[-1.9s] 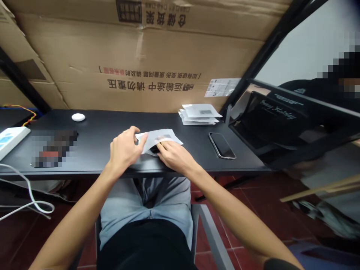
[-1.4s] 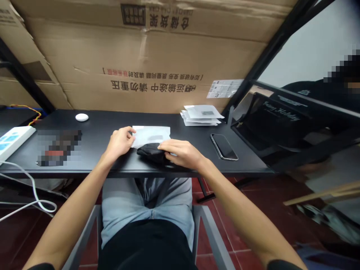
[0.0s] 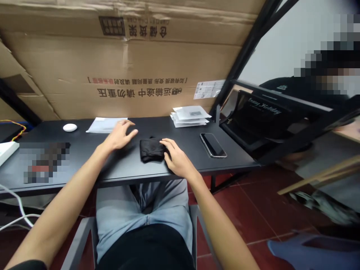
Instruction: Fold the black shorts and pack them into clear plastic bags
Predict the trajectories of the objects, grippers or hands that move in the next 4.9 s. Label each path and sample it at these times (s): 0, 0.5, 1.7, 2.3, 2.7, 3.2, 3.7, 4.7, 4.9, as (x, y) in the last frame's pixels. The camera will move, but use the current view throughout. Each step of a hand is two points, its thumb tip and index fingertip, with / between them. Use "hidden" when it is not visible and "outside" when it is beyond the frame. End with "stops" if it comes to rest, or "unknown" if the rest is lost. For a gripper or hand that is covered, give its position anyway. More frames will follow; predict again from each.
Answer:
black shorts: (153, 149) (156, 158) (128, 163) (108, 209) (118, 179) (126, 170) (131, 167) (127, 165) (127, 165)
translucent plastic bag: (191, 113) (191, 113) (191, 113) (191, 113) (191, 113) (191, 113) (191, 113) (183, 112) (165, 115)
left hand: (136, 132)/(136, 126) (147, 150)/(151, 140) (107, 146)/(102, 133) (99, 164)/(105, 157) (117, 166)/(118, 150) (126, 145)/(128, 145) (139, 147)/(140, 137) (138, 164)/(141, 152) (136, 159)/(136, 142)
right hand: (166, 153)/(159, 141) (163, 154)/(158, 147) (164, 146)/(164, 141) (178, 160)/(175, 155) (168, 168)/(165, 166) (163, 141)/(162, 141) (152, 145)/(152, 135) (192, 114)/(189, 111) (174, 118)/(171, 118)

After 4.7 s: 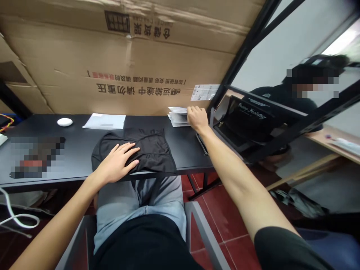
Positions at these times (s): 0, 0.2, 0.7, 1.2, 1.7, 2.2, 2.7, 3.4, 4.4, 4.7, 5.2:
translucent plastic bag: (181, 111) (164, 113) (140, 142) (139, 143) (138, 142) (144, 144) (144, 146) (142, 146) (105, 118) (107, 121) (105, 122)
black shorts: hidden hidden hidden hidden hidden hidden hidden (139, 156) (156, 146) (158, 147) (154, 142)
left hand: (137, 160)/(140, 149) (136, 154)/(136, 138) (121, 150)/(125, 148) (157, 156)/(158, 150) (158, 147)/(161, 149) (123, 149)/(122, 151) (134, 151)/(135, 151) (129, 143)/(123, 143) (96, 109)/(92, 111) (93, 111)/(89, 106) (139, 144)/(143, 137)
right hand: (189, 114)/(186, 111) (173, 116)/(170, 116) (159, 150)/(154, 148) (165, 149)/(162, 151) (166, 149)/(162, 151) (168, 148)/(165, 149) (166, 149)/(168, 151) (148, 151)/(141, 147) (171, 144)/(162, 138) (172, 144)/(163, 140) (169, 140)/(162, 138)

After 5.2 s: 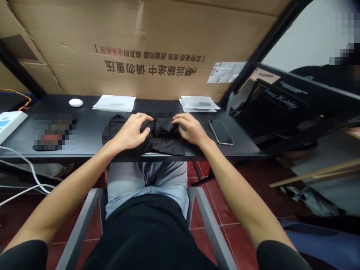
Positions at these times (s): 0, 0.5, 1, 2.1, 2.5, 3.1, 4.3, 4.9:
black shorts: (164, 126) (172, 131) (154, 127) (139, 126) (143, 128) (142, 134) (146, 130) (149, 134)
left hand: (148, 127)/(153, 120) (169, 130)/(171, 127) (134, 125)/(137, 114) (115, 123)/(115, 112) (120, 120)/(124, 117) (130, 140)/(134, 125) (135, 104)/(136, 101) (142, 138)/(136, 121)
right hand: (180, 125)/(172, 122) (177, 135)/(177, 132) (176, 135)/(173, 135) (176, 129)/(174, 127) (177, 124)/(175, 122) (174, 151)/(168, 147) (174, 105)/(173, 105) (155, 131)/(159, 117)

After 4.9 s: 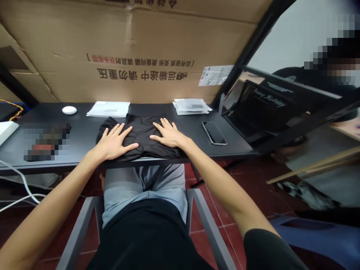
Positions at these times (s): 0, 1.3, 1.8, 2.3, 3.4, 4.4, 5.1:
translucent plastic bag: (191, 105) (146, 120) (145, 129) (141, 129) (147, 131) (151, 129) (138, 122)
left hand: (137, 143)/(131, 127) (143, 134)/(148, 126) (137, 137)/(140, 137) (159, 137)/(161, 138) (144, 137)/(144, 138) (141, 124)/(140, 126) (137, 123)/(135, 123)
right hand: (150, 135)/(154, 122) (156, 126)/(151, 127) (169, 136)/(164, 137) (170, 139)/(162, 139) (171, 137)/(169, 140) (160, 138)/(151, 135) (152, 128)/(144, 126)

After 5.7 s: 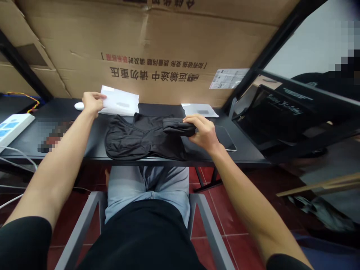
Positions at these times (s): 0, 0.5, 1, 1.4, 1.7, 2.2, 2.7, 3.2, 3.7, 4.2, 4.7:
translucent plastic bag: (120, 100) (119, 107) stops
black shorts: (179, 127) (171, 122) (177, 136) (170, 132) (158, 131) (152, 130) (145, 131) (148, 141) (147, 142) (151, 139) (153, 138)
left hand: (106, 98)/(106, 98) (128, 103)/(130, 98) (173, 138)/(175, 133) (161, 128)/(170, 118) (138, 135)/(142, 125) (135, 124)/(135, 118) (120, 127)/(120, 118) (116, 134)/(119, 133) (128, 166)/(139, 155) (140, 134)/(143, 132) (147, 117)/(148, 108)
right hand: (189, 129)/(181, 123) (182, 124)/(174, 121) (191, 134)/(185, 132) (177, 140)/(174, 141) (177, 140)/(174, 142) (176, 140)/(174, 141) (176, 134)/(174, 134) (185, 135)/(182, 136) (180, 160)/(171, 156) (176, 139)/(173, 138) (165, 120)/(166, 111)

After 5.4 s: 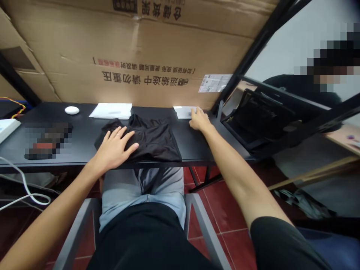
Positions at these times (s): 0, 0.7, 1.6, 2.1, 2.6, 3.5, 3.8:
translucent plastic bag: (186, 113) (144, 120) (145, 130) (153, 133) (153, 134) (151, 131) (143, 112)
black shorts: hidden hidden hidden hidden hidden (145, 139) (147, 127)
left hand: (137, 143)/(134, 131) (139, 137)/(142, 121) (162, 143)/(163, 138) (152, 138)/(150, 142) (141, 143)/(140, 138) (139, 132)/(137, 129) (126, 108)/(125, 108)
right hand: (191, 120)/(192, 109) (159, 125)/(156, 126) (172, 141)/(167, 141) (175, 141)/(173, 143) (176, 142)/(174, 143) (154, 138)/(149, 139) (160, 131)/(157, 124)

